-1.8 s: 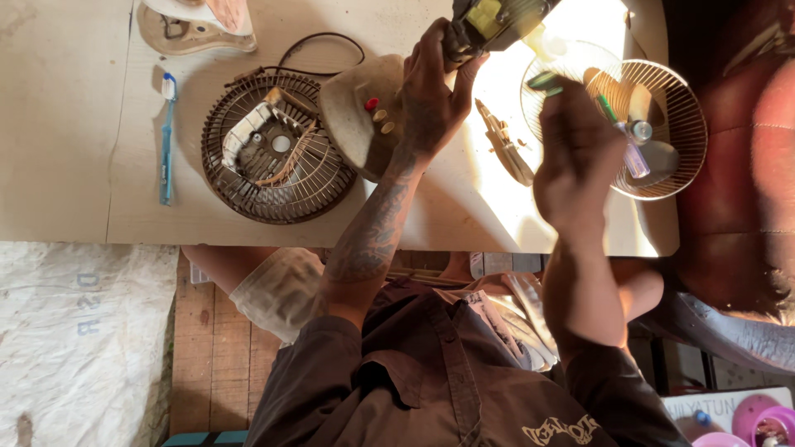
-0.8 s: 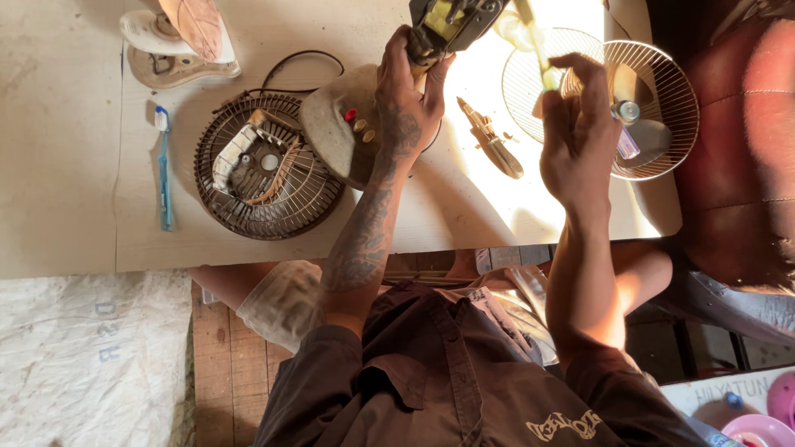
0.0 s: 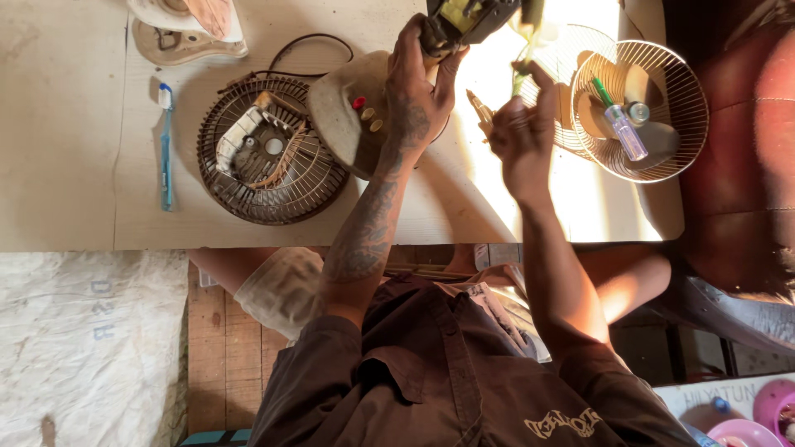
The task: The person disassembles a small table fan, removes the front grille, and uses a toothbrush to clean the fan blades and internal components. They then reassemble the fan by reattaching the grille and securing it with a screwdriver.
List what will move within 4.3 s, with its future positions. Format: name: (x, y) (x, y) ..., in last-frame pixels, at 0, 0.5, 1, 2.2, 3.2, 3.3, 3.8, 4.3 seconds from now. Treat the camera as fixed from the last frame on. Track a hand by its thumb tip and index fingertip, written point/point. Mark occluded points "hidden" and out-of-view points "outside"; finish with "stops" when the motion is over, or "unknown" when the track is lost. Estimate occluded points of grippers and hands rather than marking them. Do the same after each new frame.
beige table fan body with motor and cord: (379, 97) (382, 93) (412, 95) (395, 122) (403, 134) stops
brown rear fan grille: (273, 149) (273, 149) (273, 149) (273, 149) (264, 144) (264, 147) (241, 136) (352, 93)
green and teal toothbrush: (519, 72) (496, 100) (532, 105) (459, 138) (463, 138) (469, 138) (487, 158) (487, 158)
left hand: (461, 56)/(424, 16) (460, 49)/(424, 11) (471, 41)/(436, 7) (448, 71)/(402, 25) (279, 175)/(268, 177) (263, 172)/(258, 176) (188, 197)/(198, 192) (292, 148)/(308, 124)
right hand: (513, 101)/(513, 71) (493, 119)/(479, 102) (521, 132)/(504, 118) (478, 149)/(483, 128) (480, 150)/(490, 128) (480, 151)/(491, 128) (477, 154)/(513, 124) (461, 123)/(491, 54)

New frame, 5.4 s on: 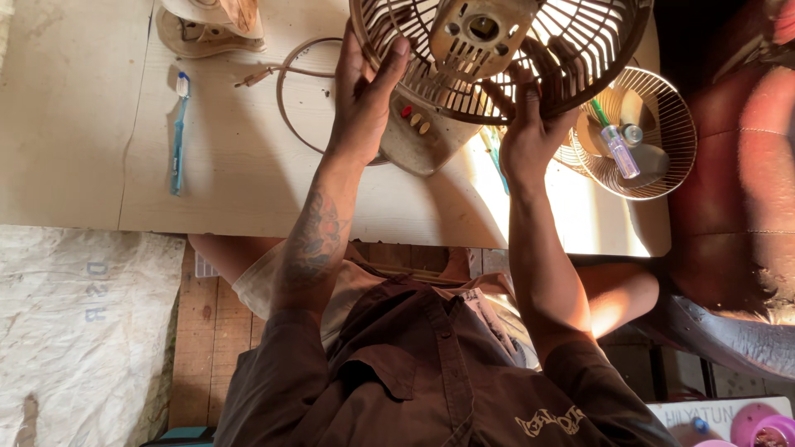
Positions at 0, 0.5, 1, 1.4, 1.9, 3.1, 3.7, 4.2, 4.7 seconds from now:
beige table fan body with motor and cord: (429, 127) (429, 127) (429, 127) (428, 117) (454, 121) (430, 100) (429, 98) (427, 96) (406, 103)
brown rear fan grille: (494, 31) (498, 26) (502, 27) (496, 22) (447, 54) (358, 44) (338, 35) (318, 25) (311, 32)
left hand: (398, 50)/(386, 11) (434, 50)/outside (518, 55)/outside (506, 64)/outside (451, 71)/(439, 1) (350, 18)/outside (348, 21)/outside (340, 21)/outside (337, 22)/outside
right hand: (529, 74)/(558, 36) (529, 71)/(557, 39) (572, 82)/(568, 38) outside (509, 18)/(516, 7) (456, 29)/(464, 4) (449, 21)/(452, 8) (450, 20)/(453, 31) unknown

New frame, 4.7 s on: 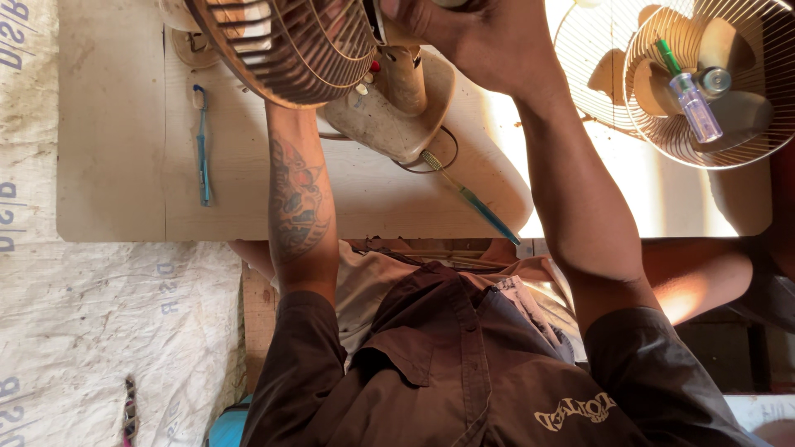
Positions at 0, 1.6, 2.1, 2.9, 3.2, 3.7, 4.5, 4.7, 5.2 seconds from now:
beige table fan body with motor and cord: (400, 89) (396, 98) (389, 99) (383, 108) (383, 108) (403, 99) (440, 84) (448, 83) (464, 79)
brown rear fan grille: (286, 32) (329, 46) (337, 47) (330, 67) (330, 67) (330, 67) (450, 45) (490, 35) (523, 27)
green and teal toothbrush: (472, 199) (472, 199) (472, 199) (472, 199) (472, 199) (489, 220) (511, 136) (534, 128) (516, 133)
left hand: (324, 12)/outside (335, 8)/outside (355, 42)/(343, 2) (338, 103)/(314, 50) (358, 157)/(318, 76) (408, 161)/(365, 80) (463, 125)/(408, 76) (469, 138)/(417, 100) (458, 120)/(403, 46)

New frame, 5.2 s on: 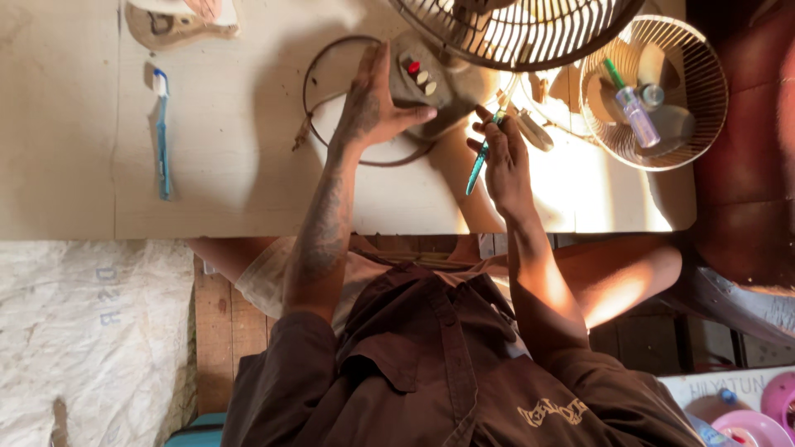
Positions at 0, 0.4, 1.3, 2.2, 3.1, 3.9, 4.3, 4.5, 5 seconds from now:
beige table fan body with motor and cord: (442, 72) (439, 67) (418, 72) stops
brown rear fan grille: (522, 19) (479, 9) (416, 14) stops
green and teal toothbrush: (494, 127) (492, 95) (478, 112) (475, 118) (475, 118) (475, 118) (483, 122) (500, 111) (479, 160)
small dark screw: hidden hidden hidden hidden (468, 129) (433, 111) (427, 116) stops
left hand: (436, 113)/(380, 37) (437, 122)/(378, 75) (436, 157)/(441, 139) (454, 167)/(443, 148) (459, 141)/(461, 117) (441, 114)/(449, 97) (437, 119)/(440, 111) (429, 119)/(433, 106) (424, 123)/(423, 107)
right hand: (498, 127)/(483, 113) (491, 92)/(480, 95) (479, 114)/(486, 98) (526, 122)/(521, 107) (483, 135)/(480, 123) (479, 149)/(490, 132) (490, 154)/(497, 132) (495, 149)/(497, 144) (492, 186)/(478, 164)

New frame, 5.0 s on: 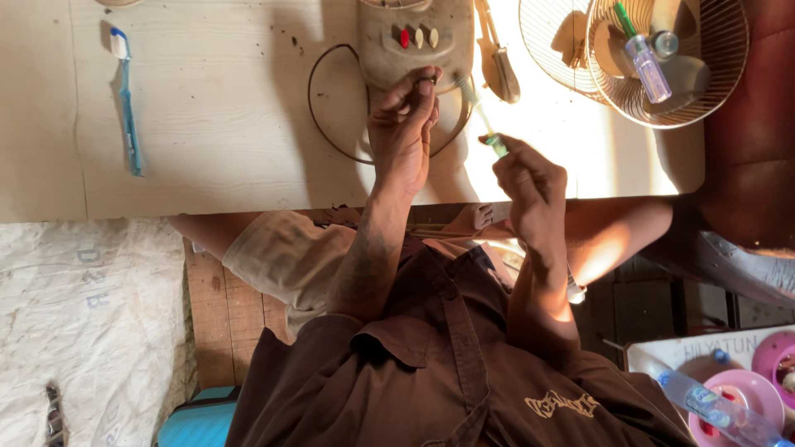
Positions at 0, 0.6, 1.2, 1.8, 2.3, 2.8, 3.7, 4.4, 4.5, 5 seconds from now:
green and teal toothbrush: (491, 134) (475, 133) (467, 99) (480, 69) (543, 43) (512, 56) (501, 38) (418, 32) (391, 55) (409, 24)
small dark screw: (430, 78) (423, 77) (419, 87) (422, 82) (488, 58) hidden hidden hidden hidden hidden
left hand: (427, 91)/(426, 72) (412, 97)/(406, 79) (413, 91)/(423, 84) (413, 89)/(419, 78) (481, 73)/(485, 48) (461, 61)/(458, 49) (320, 11)/(327, 19) outside outside outside
right hand: (502, 160)/(487, 135) (503, 152)/(491, 125) (446, 133)/(451, 125) (448, 94)/(449, 94) (495, 63)/(485, 75) (507, 87)/(502, 83) (493, 70)/(506, 28) (433, 78)/(431, 42) (414, 101)/(411, 59) (428, 49)/(421, 20)

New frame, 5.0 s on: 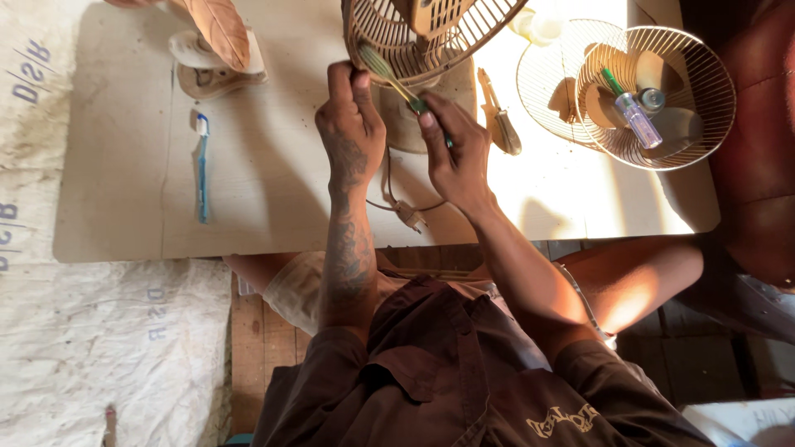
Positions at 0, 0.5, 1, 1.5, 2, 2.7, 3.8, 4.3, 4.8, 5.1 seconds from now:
green and teal toothbrush: (407, 97) (402, 70) (431, 46) (459, 23) (488, 1) (549, 36) (541, 14) (488, 19) (437, 65) (428, 65)
left hand: (361, 73)/(363, 76) (365, 77)/(365, 87) (369, 76)/(363, 94) (367, 74)/(361, 91) (364, 71)/(359, 88) (365, 71)/(362, 86) (370, 70)/(365, 88) (368, 71)/(364, 86) (368, 71)/(364, 79) (370, 70)/(367, 78)
right hand: (426, 114)/(422, 95) (415, 93)/(416, 48) (493, 29)/(483, 6) (499, 10)/outside (502, 16)/outside (545, 52)/(539, 59) (538, 33)/(528, 23) (493, 25)/(497, 8) (459, 79)/(446, 58) (468, 94)/(444, 62)

